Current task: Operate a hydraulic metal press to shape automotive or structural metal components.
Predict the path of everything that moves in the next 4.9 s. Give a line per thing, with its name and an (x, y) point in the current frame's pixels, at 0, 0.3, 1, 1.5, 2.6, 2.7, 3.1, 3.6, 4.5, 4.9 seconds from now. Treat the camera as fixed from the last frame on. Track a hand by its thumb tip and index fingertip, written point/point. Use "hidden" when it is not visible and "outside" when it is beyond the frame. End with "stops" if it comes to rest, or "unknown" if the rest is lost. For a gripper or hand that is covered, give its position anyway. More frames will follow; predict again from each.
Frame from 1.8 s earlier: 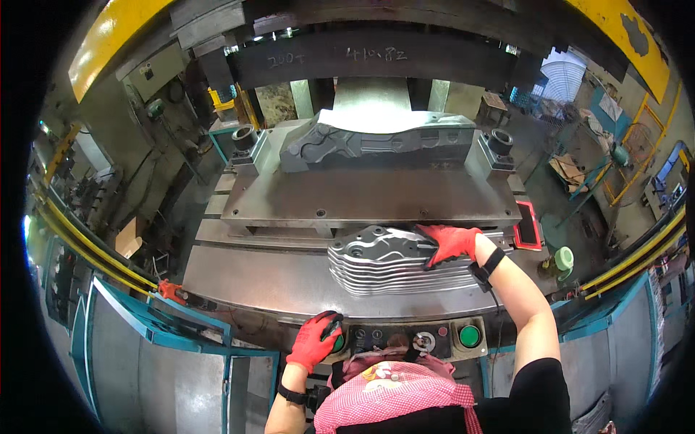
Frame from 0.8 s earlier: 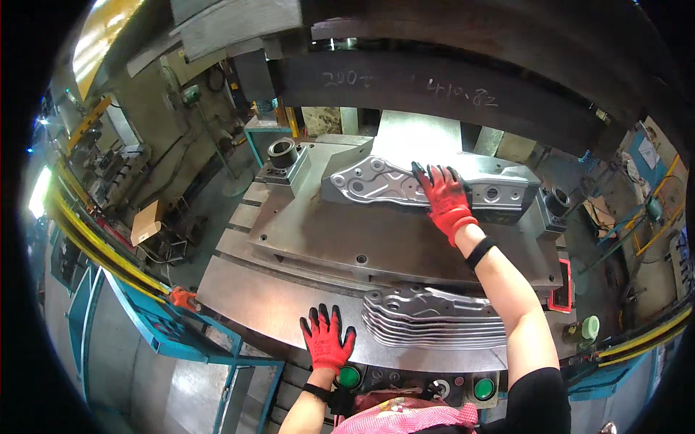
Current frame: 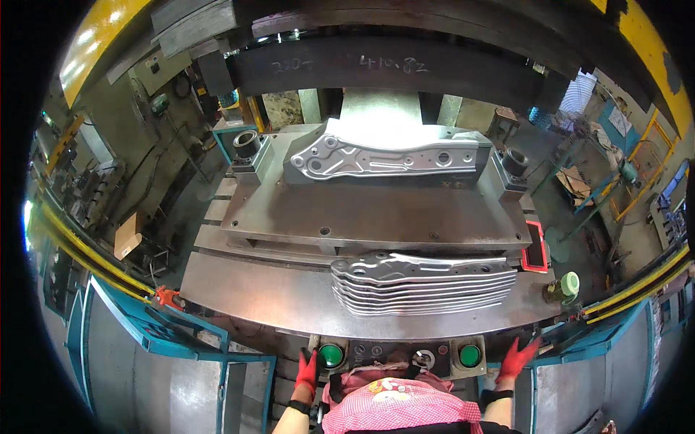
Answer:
left hand: (315, 350)/(288, 344) (321, 348)/(300, 339) (324, 337)/(298, 316) (318, 353)/(292, 339) (329, 351)/(301, 336) (331, 353)/(300, 337) (330, 355)/(300, 340) (330, 357)/(298, 337) (325, 356)/(299, 337) (298, 274)/(292, 238)
right hand: (516, 339)/(539, 334) (465, 351)/(484, 348) (468, 348)/(484, 351) (461, 353)/(483, 350) (468, 356)/(484, 352) (467, 356)/(487, 353) (467, 356)/(479, 351) (461, 358)/(486, 350) (470, 353)/(489, 349) (486, 289)/(504, 260)

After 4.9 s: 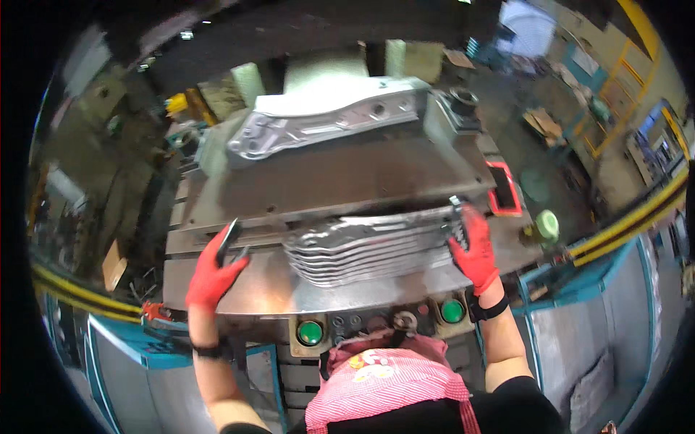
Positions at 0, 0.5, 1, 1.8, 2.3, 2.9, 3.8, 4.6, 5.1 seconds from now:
stamped silver metal bracket: (324, 125) (319, 126) (300, 132) (237, 287) stops
left hand: (245, 260)/(233, 225) (324, 134)/(322, 97) (285, 140)/(293, 120) (222, 282)/(227, 268) (310, 412)/(306, 401) outside outside outside outside
right hand: (449, 242)/(463, 208) (386, 236)/(389, 214) (386, 235)/(390, 213) (399, 224)/(398, 204) (411, 211)/(406, 197) (415, 202)/(415, 188) (421, 188)/(422, 174) (411, 204)/(411, 190) (401, 212)/(399, 196)

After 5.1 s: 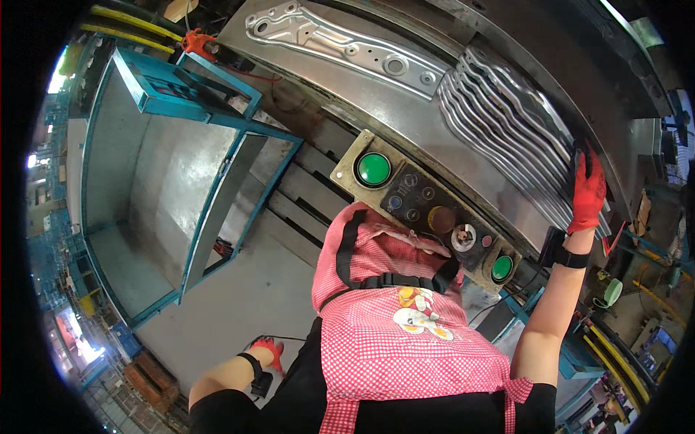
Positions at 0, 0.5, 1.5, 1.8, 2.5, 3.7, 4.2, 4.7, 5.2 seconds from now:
stamped silver metal bracket: (538, 114) (538, 114) (538, 114) (538, 114) (552, 130) (566, 4) stops
left hand: (297, 351)/(291, 347) (278, 270)/(293, 267) (270, 203)/(274, 214) (291, 246)/(299, 244) (415, 120)/(412, 84) (364, 115)/(346, 78) (352, 163)/(326, 139) (371, 166)/(345, 131) (371, 171)/(346, 129)
right hand: (581, 155)/(588, 139) (579, 156)/(588, 142) (587, 154)/(592, 141) (585, 152)/(590, 138) (560, 173)/(571, 131) (565, 27)/outside (598, 93)/(637, 68) (494, 262)/(510, 275) (488, 258)/(502, 261)

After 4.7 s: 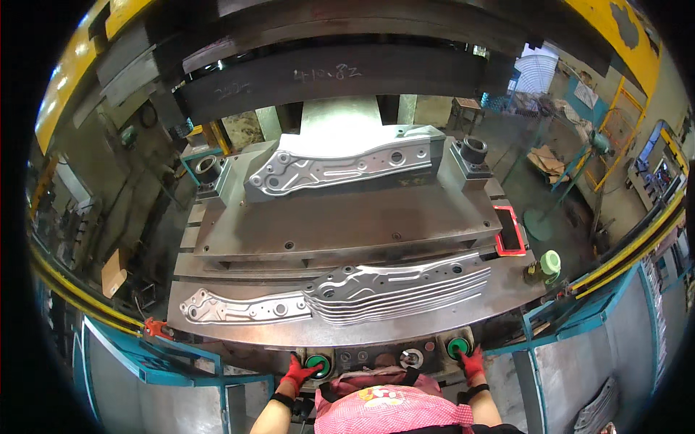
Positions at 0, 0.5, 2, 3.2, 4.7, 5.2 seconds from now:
stamped silver metal bracket: (340, 167) (340, 167) (340, 167) (231, 299) (242, 306) (242, 306)
stamped silver metal bracket: (393, 279) (393, 279) (393, 279) (393, 279) (358, 161) (351, 169)
left hand: (321, 367)/(291, 354) (324, 370)/(290, 352) (301, 324)/(290, 296) (212, 303)/(216, 291) (290, 324)/(267, 302) (273, 341)/(248, 325)
right hand: (460, 349)/(483, 341) (458, 349)/(475, 339) (488, 301)/(513, 278) (418, 282)/(418, 256) (363, 184)/(347, 140) (358, 176)/(339, 148)

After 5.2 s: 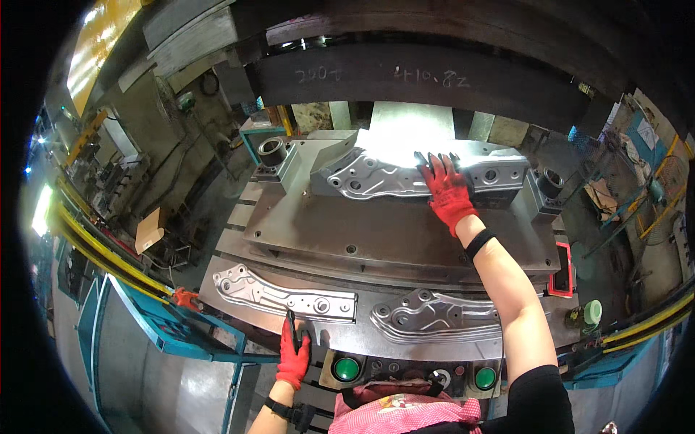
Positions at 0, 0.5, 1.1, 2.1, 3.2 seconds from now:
left hand: (309, 340)/(287, 319) (315, 345)/(294, 324) (335, 369)/(312, 357) (348, 371)/(318, 349) (345, 369)/(316, 348)
right hand: (433, 189)/(420, 156) (421, 197)/(408, 155) (508, 292)/(540, 265) (480, 379)/(502, 371) (476, 381)/(501, 373)

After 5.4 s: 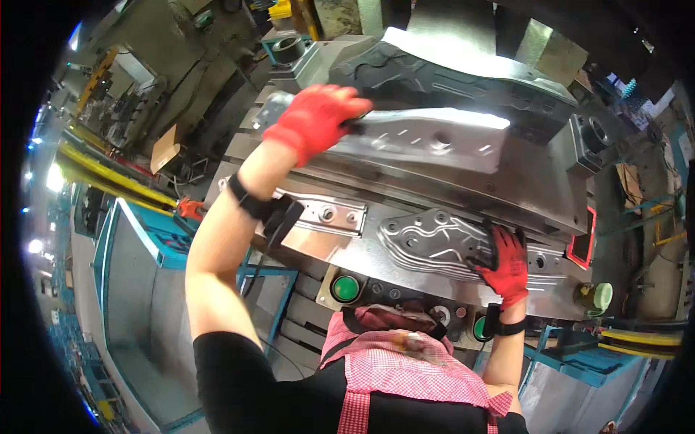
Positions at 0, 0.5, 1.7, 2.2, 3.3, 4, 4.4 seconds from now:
stamped silver metal bracket: (380, 132) (285, 200) (282, 206) stops
stamped silver metal bracket: (469, 241) (469, 241) (458, 91) (442, 86) (435, 85) stops
left hand: (346, 126)/(364, 107) (267, 200)/(278, 186) (306, 241)/(279, 214) (301, 274)/(273, 257) (348, 293)/(318, 265) (344, 290)/(316, 261) (344, 287)/(319, 258)
right hand: (475, 268)/(495, 225) (480, 263)/(495, 222) (453, 118)/(448, 59) (443, 107)/(440, 52) (477, 322)/(500, 317) stops

